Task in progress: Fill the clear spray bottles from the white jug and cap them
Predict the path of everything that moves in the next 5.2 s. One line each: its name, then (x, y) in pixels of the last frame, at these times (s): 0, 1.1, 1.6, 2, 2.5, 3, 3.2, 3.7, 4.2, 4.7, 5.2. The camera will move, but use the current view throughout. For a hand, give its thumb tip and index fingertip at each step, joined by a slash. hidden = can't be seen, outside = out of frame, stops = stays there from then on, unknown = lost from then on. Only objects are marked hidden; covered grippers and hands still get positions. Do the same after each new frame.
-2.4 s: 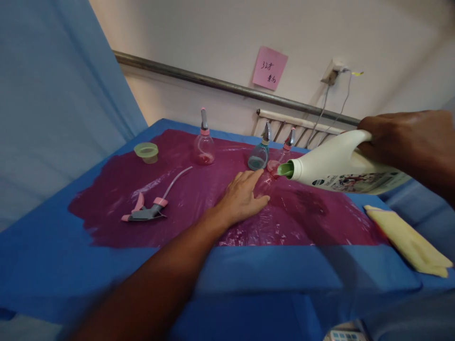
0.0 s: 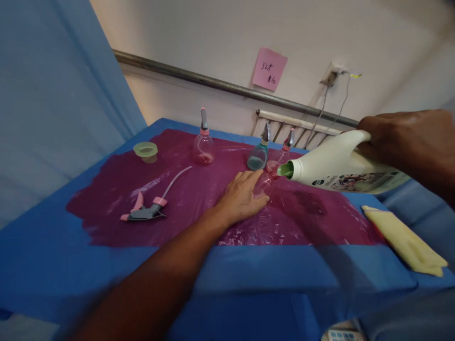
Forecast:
white jug with green spout: (342, 166) hidden (367, 166) stops
clear pink spray bottle: (264, 188) (256, 186) (260, 189) (260, 190) (261, 192) (254, 190) stops
grey and pink spray head: (144, 210) (144, 210) (144, 210) (144, 210) (139, 224) (276, 112) (312, 108) (276, 139) (264, 157) (263, 161) (262, 161)

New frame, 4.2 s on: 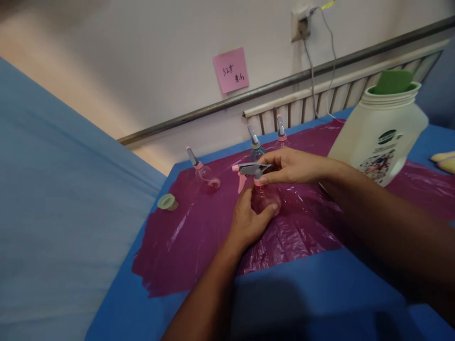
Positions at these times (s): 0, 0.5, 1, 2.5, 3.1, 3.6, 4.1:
left hand: (274, 206)/(260, 183) (275, 205)/(260, 182) (274, 205)/(257, 179) (274, 204)/(254, 175) stops
right hand: (259, 186)/(256, 180) (260, 189)/(257, 182) (258, 189)/(261, 184) (266, 185)/(243, 153) (267, 185)/(241, 152) (260, 190)/(242, 154) (256, 184)/(247, 158)

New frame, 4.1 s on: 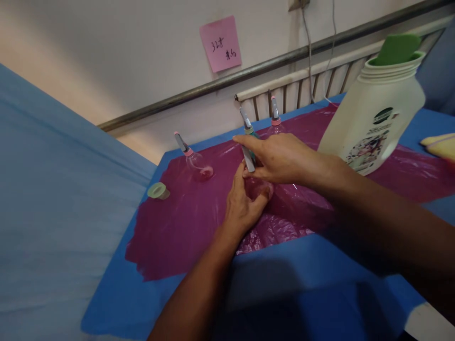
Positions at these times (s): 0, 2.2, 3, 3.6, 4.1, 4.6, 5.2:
clear pink spray bottle: (259, 189) (254, 185) (232, 159) stops
grey and pink spray head: (248, 159) (247, 148) (224, 128) (218, 127) stops
clear pink spray bottle: (200, 167) (200, 167) (200, 167) (200, 167) (196, 171) (250, 176) (261, 186)
grey and pink spray head: (181, 143) (181, 143) (181, 143) (181, 143) (186, 136) (248, 148) (249, 156)
left hand: (266, 190)/(246, 159) (213, 171)/(220, 162) (207, 169)/(218, 168) (224, 168)/(228, 166) (209, 171)/(213, 171) (253, 181)/(242, 161) (264, 186)/(257, 171)
right hand: (246, 171)/(237, 144) (244, 170)/(232, 131) (223, 142)/(217, 119) (189, 159)/(186, 136) (187, 152)/(188, 141) (242, 169)/(244, 142) (251, 173)/(253, 141)

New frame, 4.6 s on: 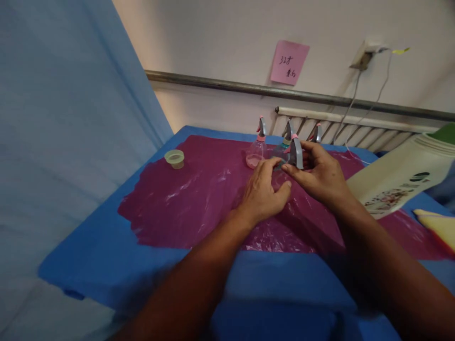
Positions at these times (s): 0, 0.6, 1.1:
clear pink spray bottle: (282, 178) (281, 192) (281, 192)
grey and pink spray head: (296, 152) (291, 160) (287, 163)
left hand: (285, 183)/(283, 162) (287, 192)/(285, 177) (289, 193)/(286, 173)
right hand: (281, 169)/(290, 147) (285, 176)/(300, 149) (287, 177)/(300, 150)

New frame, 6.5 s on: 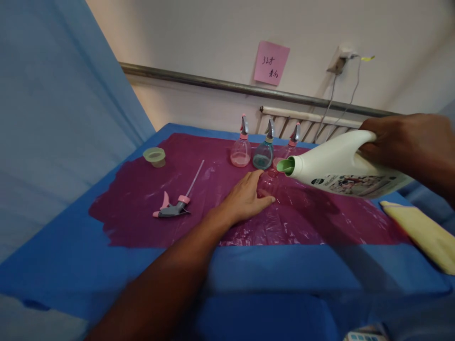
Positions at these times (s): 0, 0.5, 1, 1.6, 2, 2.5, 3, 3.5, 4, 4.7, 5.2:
white jug with green spout: (345, 168) (344, 164) (347, 161) (350, 159) stops
right hand: (360, 146)/(369, 143) (362, 143)/(372, 138) (365, 141)/(377, 137) (358, 126)/(378, 136) (376, 134)/(385, 134) (374, 132)/(382, 135) (375, 131)/(383, 134) (360, 127)/(377, 134) (369, 128)/(384, 134) (366, 125)/(380, 134) (376, 128)/(383, 133)

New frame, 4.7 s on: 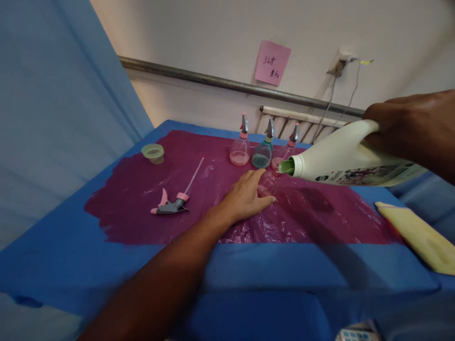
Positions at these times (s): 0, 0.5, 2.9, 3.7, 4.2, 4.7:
white jug with green spout: (348, 157) (348, 157) (367, 149) stops
grey and pink spray head: (170, 206) (170, 206) (167, 214) (266, 122) (306, 117) (271, 156)
right hand: (364, 127)/(378, 136) (374, 130)/(380, 135) (171, 214)/(173, 216) (257, 147)/(253, 133) (292, 135)/(295, 125) (273, 168)/(270, 161)

